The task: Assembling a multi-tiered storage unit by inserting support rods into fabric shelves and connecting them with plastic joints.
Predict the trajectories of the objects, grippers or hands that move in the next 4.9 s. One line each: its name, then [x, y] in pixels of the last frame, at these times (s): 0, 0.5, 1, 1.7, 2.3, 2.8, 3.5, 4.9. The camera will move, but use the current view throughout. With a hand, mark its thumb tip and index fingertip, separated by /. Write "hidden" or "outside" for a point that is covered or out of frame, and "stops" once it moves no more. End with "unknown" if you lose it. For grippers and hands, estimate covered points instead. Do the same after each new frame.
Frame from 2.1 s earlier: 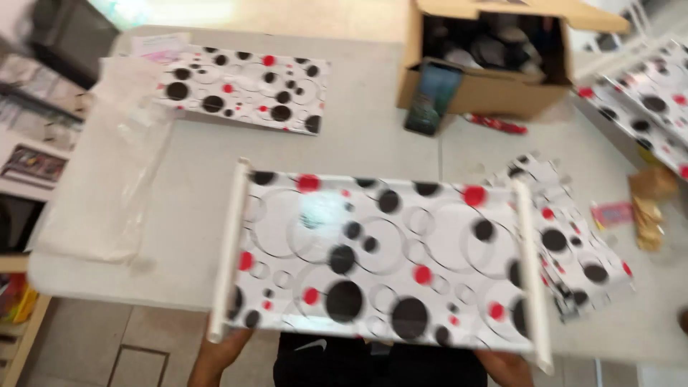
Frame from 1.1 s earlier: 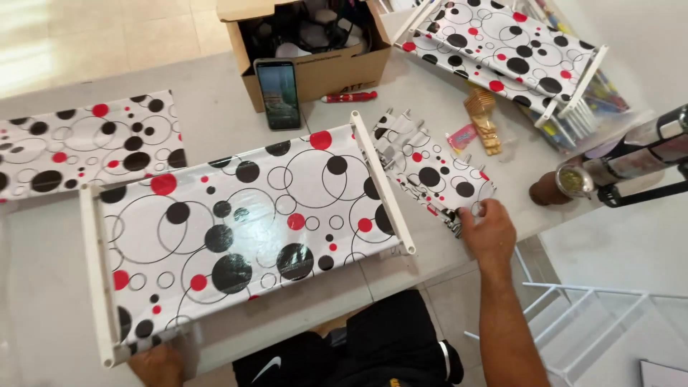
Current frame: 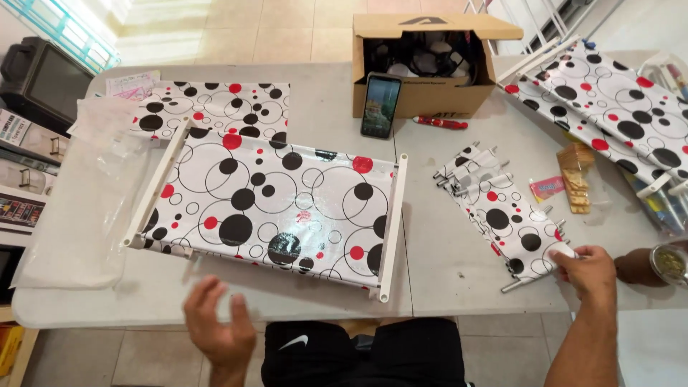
small polka-dot side panel with metal rods: [510, 223] [486, 262] [498, 255] [497, 319] [457, 317] [458, 312] [400, 127] [345, 94]
left hand: [237, 298]/[224, 289] [465, 308]/[486, 287] [484, 284]/[490, 283] [446, 365]/[461, 296] [394, 371]/[395, 325] [389, 376]/[380, 324] [314, 256]/[270, 260] [379, 155]/[371, 143]
right hand: [550, 253]/[573, 256] [504, 277]/[512, 272] [485, 281]/[506, 267] [527, 279]/[549, 254] [500, 272]/[519, 245] [495, 244]/[515, 213] unknown

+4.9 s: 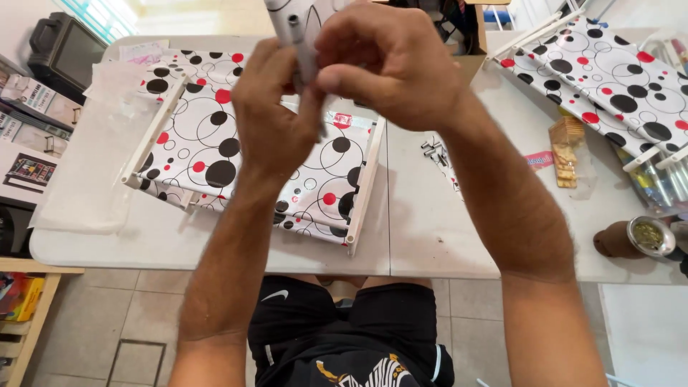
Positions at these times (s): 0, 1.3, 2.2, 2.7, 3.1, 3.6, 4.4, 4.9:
small polka-dot side panel with metal rods: [304, 30] [318, 76] [334, 104] [338, 116] [323, 114] [324, 101] [321, 107] [320, 112]
left hand: [323, 77]/[317, 67] [267, 117]/[219, 66] [304, 150]/[275, 99] [306, 170]/[277, 125] [297, 155]/[262, 106] [292, 144]/[256, 94] [289, 144]/[254, 91] [290, 154]/[255, 102]
right hand: [324, 65]/[331, 52] [386, 48]/outside [377, 78]/[389, 27] [381, 83]/[396, 39] [373, 83]/[380, 44] [381, 74]/[401, 39] [382, 87]/[401, 54] [383, 96]/[402, 74]

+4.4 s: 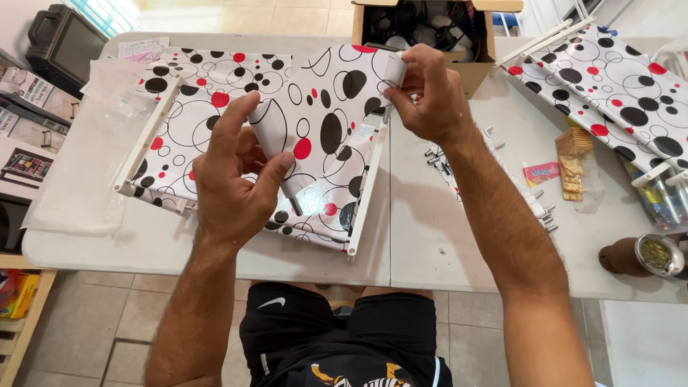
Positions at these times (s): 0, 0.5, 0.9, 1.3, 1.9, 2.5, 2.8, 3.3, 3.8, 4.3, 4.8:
polka-dot fabric shelf unit with white plastic end bars: [193, 148] [193, 148] [193, 148] [193, 148] [193, 148] [193, 148] [231, 158] [260, 166] stops
small polka-dot side panel with metal rods: [323, 113] [321, 119] [323, 123] [326, 124] [330, 125] [395, 162] [436, 155] [445, 143] [431, 149] [432, 142] [435, 146]
left hand: [288, 153]/[250, 98] [288, 163]/[252, 109] [289, 169]/[253, 117] [289, 168]/[251, 121] [293, 167]/[256, 121] [393, 241]/[399, 224] [356, 257]/[364, 235] [403, 237]/[408, 229] [390, 229]/[400, 232] [390, 230]/[400, 231] [407, 243]/[399, 232]
right hand: [386, 92]/[408, 58] [387, 101]/[408, 79] [386, 94]/[405, 65] [379, 77]/[395, 37] [380, 77]/[399, 46] [435, 233]/[467, 223] [492, 223]/[530, 211] [490, 213]/[516, 204] [466, 220]/[495, 214] [456, 221]/[482, 240] [443, 232]/[493, 220]

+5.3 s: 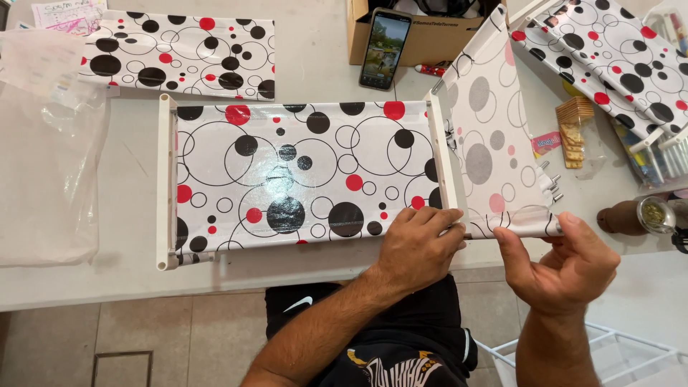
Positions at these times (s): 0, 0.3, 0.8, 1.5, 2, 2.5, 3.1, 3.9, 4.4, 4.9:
polka-dot fabric shelf unit with white plastic end bars: [306, 175] [308, 175] [305, 168] [304, 170] [304, 170] [306, 174] [309, 167] [310, 171] [275, 174] [316, 176]
small polka-dot side panel with metal rods: [492, 140] [494, 139] [488, 143] [490, 142] [479, 144] [480, 142] [493, 139] [500, 138] [484, 142] [484, 142]
left hand: [463, 238]/[456, 231] [462, 237]/[457, 231] [457, 234]/[459, 230] [453, 231]/[459, 230] [456, 234]/[457, 235] [461, 238]/[458, 233] [469, 240]/[463, 230] [469, 236]/[465, 227] [197, 221]/[220, 214] [202, 235]/[167, 216]
right hand: [500, 233]/[560, 219] [502, 233]/[562, 222] [497, 232]/[545, 235] [508, 223]/[557, 229] [486, 235]/[536, 230] [490, 240]/[525, 236] [499, 1]/[472, 29] [563, 4]/[500, 5] [552, 200]/[561, 198] [556, 179]/[564, 171]

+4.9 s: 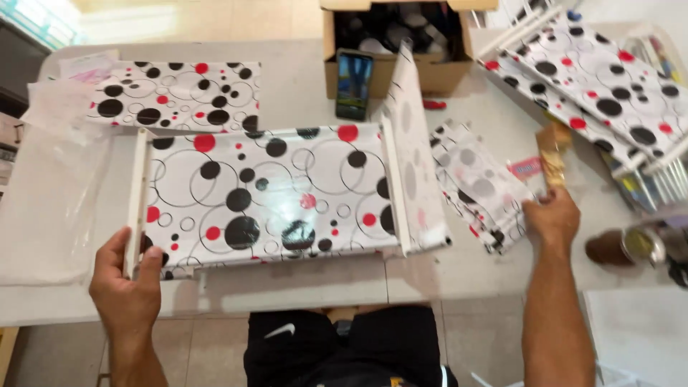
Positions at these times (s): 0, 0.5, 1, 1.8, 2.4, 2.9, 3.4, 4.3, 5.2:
small polka-dot side panel with metal rods: [484, 183] [498, 172] [479, 157] hidden outside [28, 138] [53, 144] [61, 158] [77, 150]
left hand: [154, 248]/[127, 229] [109, 135]/[87, 114] [64, 21]/outside [188, 258]/[221, 212] outside outside [18, 226]/outside [26, 234]/outside [46, 233]/outside

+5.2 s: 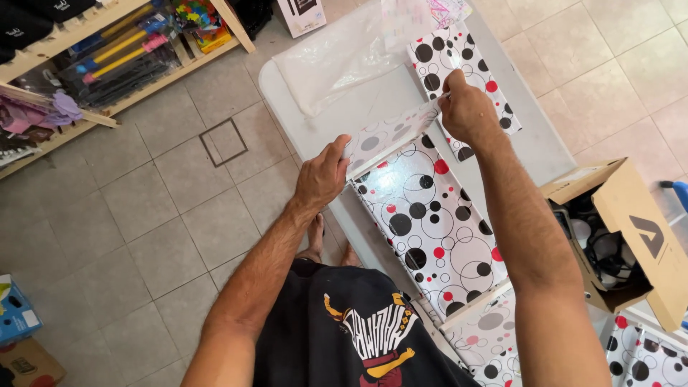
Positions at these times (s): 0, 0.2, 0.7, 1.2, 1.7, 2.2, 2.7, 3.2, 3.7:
small polka-dot side panel with metal rods: [391, 131] [391, 134] [399, 142] [403, 143] [399, 142] [399, 145] [393, 145] stops
left hand: [346, 160]/[349, 138] [345, 162]/[348, 140] [347, 172]/[357, 163] [354, 179]/[358, 169] [354, 166]/[365, 166] [349, 164]/[366, 161] [341, 164]/[361, 161] [344, 166]/[362, 163] [320, 188]/[325, 181]
right hand: [445, 100]/[448, 92] [445, 99]/[450, 93] [450, 111]/[458, 103] [445, 114]/[450, 106] [457, 86]/[440, 79] [456, 87]/[427, 107] [445, 91]/[429, 104] [449, 92]/[430, 107] [642, 200]/[636, 186]

